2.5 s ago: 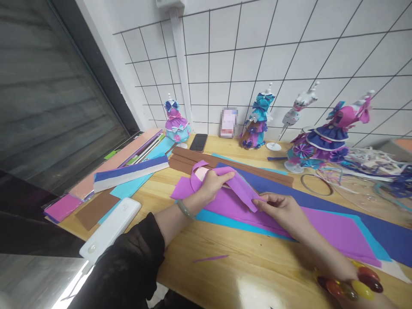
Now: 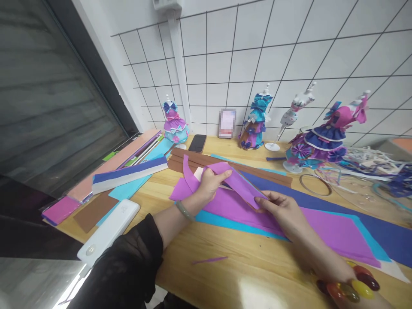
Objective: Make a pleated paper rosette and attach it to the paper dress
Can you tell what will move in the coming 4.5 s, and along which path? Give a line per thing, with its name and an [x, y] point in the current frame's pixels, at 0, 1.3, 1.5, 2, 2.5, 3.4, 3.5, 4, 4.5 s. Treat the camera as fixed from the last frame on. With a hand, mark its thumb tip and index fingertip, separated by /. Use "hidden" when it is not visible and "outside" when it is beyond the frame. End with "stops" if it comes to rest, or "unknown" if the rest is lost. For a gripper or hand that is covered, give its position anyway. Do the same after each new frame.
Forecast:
long purple paper strip: [216, 168] [219, 178] [220, 184] [222, 184] [209, 185] [214, 177] [214, 177] [212, 183] [211, 185]
stacked turquoise and brown paper rectangles: [252, 188] [253, 221] [254, 221] [246, 221] [241, 201] [242, 207] [242, 207] [244, 214] [243, 214]
black and yellow thread snips: hidden [279, 203] [279, 203] [279, 203] [264, 198] [277, 200] [277, 202] [272, 201] [271, 202]
right hand: [256, 199]/[254, 199] [246, 206]/[245, 211] [251, 200]/[249, 205] [249, 200]/[252, 211] [272, 205]/[266, 207] [273, 192]/[274, 206] [272, 193]/[274, 207] [269, 195]/[276, 211] [268, 194]/[277, 213]

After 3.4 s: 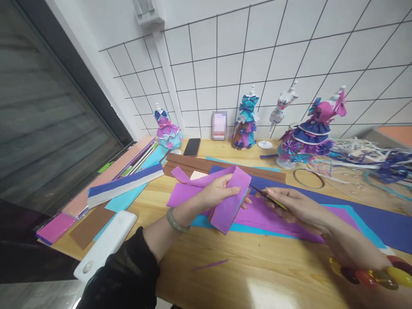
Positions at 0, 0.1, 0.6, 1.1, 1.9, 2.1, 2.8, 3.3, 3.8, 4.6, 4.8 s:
long purple paper strip: [207, 180] [207, 180] [206, 187] [205, 189] [205, 189] [206, 189] [205, 190] [205, 190] [195, 189] stops
short purple paper rectangle: hidden hidden hidden hidden hidden hidden hidden hidden [233, 210] [241, 219] [244, 212]
stacked turquoise and brown paper rectangles: [237, 208] [237, 208] [239, 215] [238, 215] [240, 217] [242, 218] [245, 216] [245, 216] [242, 210] [226, 226] [229, 221]
black and yellow thread snips: [269, 198] [269, 199] [264, 199] [263, 200] [262, 200] [262, 200] [261, 201] [261, 200] [264, 183] [268, 197] [268, 197]
left hand: [244, 189]/[247, 185] [245, 191]/[248, 188] [249, 197]/[253, 197] [249, 196]/[254, 199] [251, 199]/[253, 199] [253, 200]/[255, 205] [253, 202]/[253, 199] [253, 202]/[256, 197] [247, 193]/[244, 177] [255, 203]/[252, 186] [256, 207]/[259, 202]
right hand: [265, 190]/[268, 204] [265, 191]/[269, 205] [262, 193]/[270, 209] [261, 192]/[272, 211] [260, 193]/[265, 212] [258, 193]/[262, 213] [257, 194]/[254, 214] [256, 194]/[254, 215] [266, 186]/[262, 191] [252, 194]/[247, 197] [256, 190]/[251, 192]

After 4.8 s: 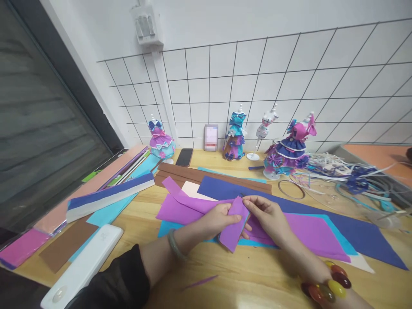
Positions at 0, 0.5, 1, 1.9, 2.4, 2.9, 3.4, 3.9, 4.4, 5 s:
short purple paper rectangle: [234, 224] [232, 231] [229, 228] [231, 228] [225, 224] [245, 193] [254, 189] [226, 206] [226, 204] [239, 205]
stacked turquoise and brown paper rectangles: [220, 233] [227, 220] [234, 207] [224, 231] [231, 204] [222, 214] [224, 210] [220, 219] [220, 217] [220, 205]
left hand: [245, 218]/[248, 213] [244, 226]/[250, 233] [243, 222]/[249, 220] [240, 213]/[247, 212] [238, 208]/[240, 205] [228, 199]/[236, 198] [226, 198]/[235, 197] [228, 195]/[232, 196] [226, 194]/[231, 191] [219, 190]/[222, 189]
right hand: [245, 202]/[241, 204] [243, 207]/[239, 207] [248, 208]/[241, 205] [242, 212]/[237, 205] [244, 216]/[237, 215] [259, 194]/[260, 191] [269, 196]/[270, 191] [235, 227]/[226, 218] [236, 209]/[238, 197] [245, 204]/[246, 200]

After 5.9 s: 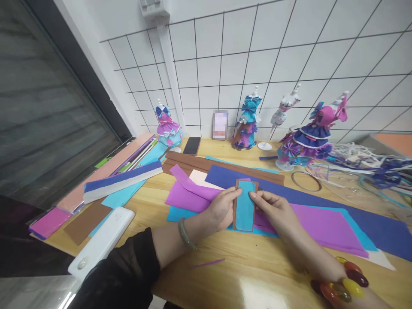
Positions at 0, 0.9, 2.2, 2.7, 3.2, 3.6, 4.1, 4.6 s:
stacked turquoise and brown paper rectangles: [245, 206] [249, 206] [252, 210] [250, 211] [243, 207] [237, 200] stops
left hand: [246, 190]/[251, 193] [251, 198]/[251, 199] [254, 208]/[252, 208] [254, 209]/[257, 199] [247, 195]/[249, 198] [238, 186]/[238, 192] stops
right hand: [251, 195]/[255, 206] [253, 194]/[254, 204] [253, 194]/[255, 201] [252, 195]/[253, 203] [269, 184]/[264, 189] [265, 194]/[264, 192] [271, 193]/[266, 191] [257, 195]/[260, 195]

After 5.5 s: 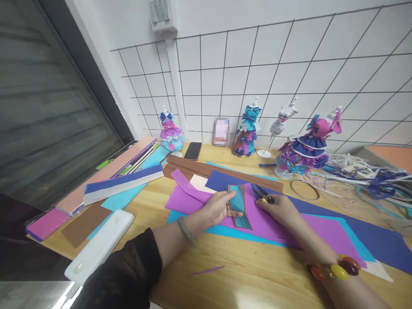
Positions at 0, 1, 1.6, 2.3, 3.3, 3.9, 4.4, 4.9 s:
short purple paper rectangle: [252, 204] [247, 203] [253, 201] [248, 201] [242, 196] [261, 220] [242, 228] [236, 207]
stacked turquoise and brown paper rectangles: [238, 206] [233, 206] [237, 205] [238, 213] [239, 212] [240, 202] [248, 212] [248, 212]
black and yellow thread snips: [264, 196] [267, 203] [272, 196] [268, 197] [274, 195] [284, 197] [267, 205] [260, 198]
left hand: [236, 192]/[237, 198] [243, 197]/[246, 192] [237, 195]/[230, 178] [239, 191]/[246, 200] [243, 197]/[239, 194] [230, 181]/[241, 194] [259, 222]/[255, 227] [247, 196]/[246, 200]
right hand: [257, 200]/[266, 207] [254, 202]/[260, 209] [258, 196]/[268, 207] [253, 200]/[256, 205] [260, 195]/[260, 197] [271, 204]/[270, 203] [255, 211]/[251, 204] [261, 201]/[258, 206]

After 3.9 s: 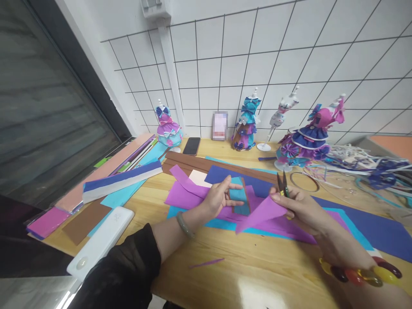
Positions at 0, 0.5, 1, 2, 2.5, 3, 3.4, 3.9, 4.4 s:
short purple paper rectangle: [261, 213] [241, 222] [235, 201] [238, 204] [237, 205] [237, 205] [238, 208] [239, 212] [240, 212]
stacked turquoise and brown paper rectangles: [239, 196] [247, 206] stops
black and yellow thread snips: [284, 190] [267, 198] [260, 192] [258, 195] stops
left hand: [229, 176]/[241, 188] [259, 216]/[254, 220] [246, 190]/[246, 194] [249, 197]/[249, 201] [251, 198]/[251, 202] [250, 198]/[250, 203] [252, 202]/[252, 207] [254, 206]/[252, 210] [254, 205]/[251, 210]
right hand: [270, 197]/[270, 196] [254, 205]/[251, 197] [261, 195]/[257, 199] [261, 200]/[276, 211] [260, 202]/[271, 214] [260, 202]/[266, 216] [259, 203]/[262, 214] [257, 203]/[270, 216] [256, 202]/[265, 217]

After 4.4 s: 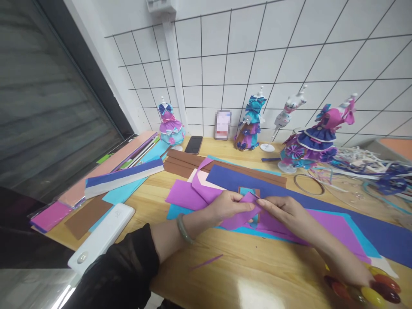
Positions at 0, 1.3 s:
black and yellow thread snips: [259, 198] [275, 192]
right hand: [259, 204]/[267, 220] [258, 201]/[265, 203]

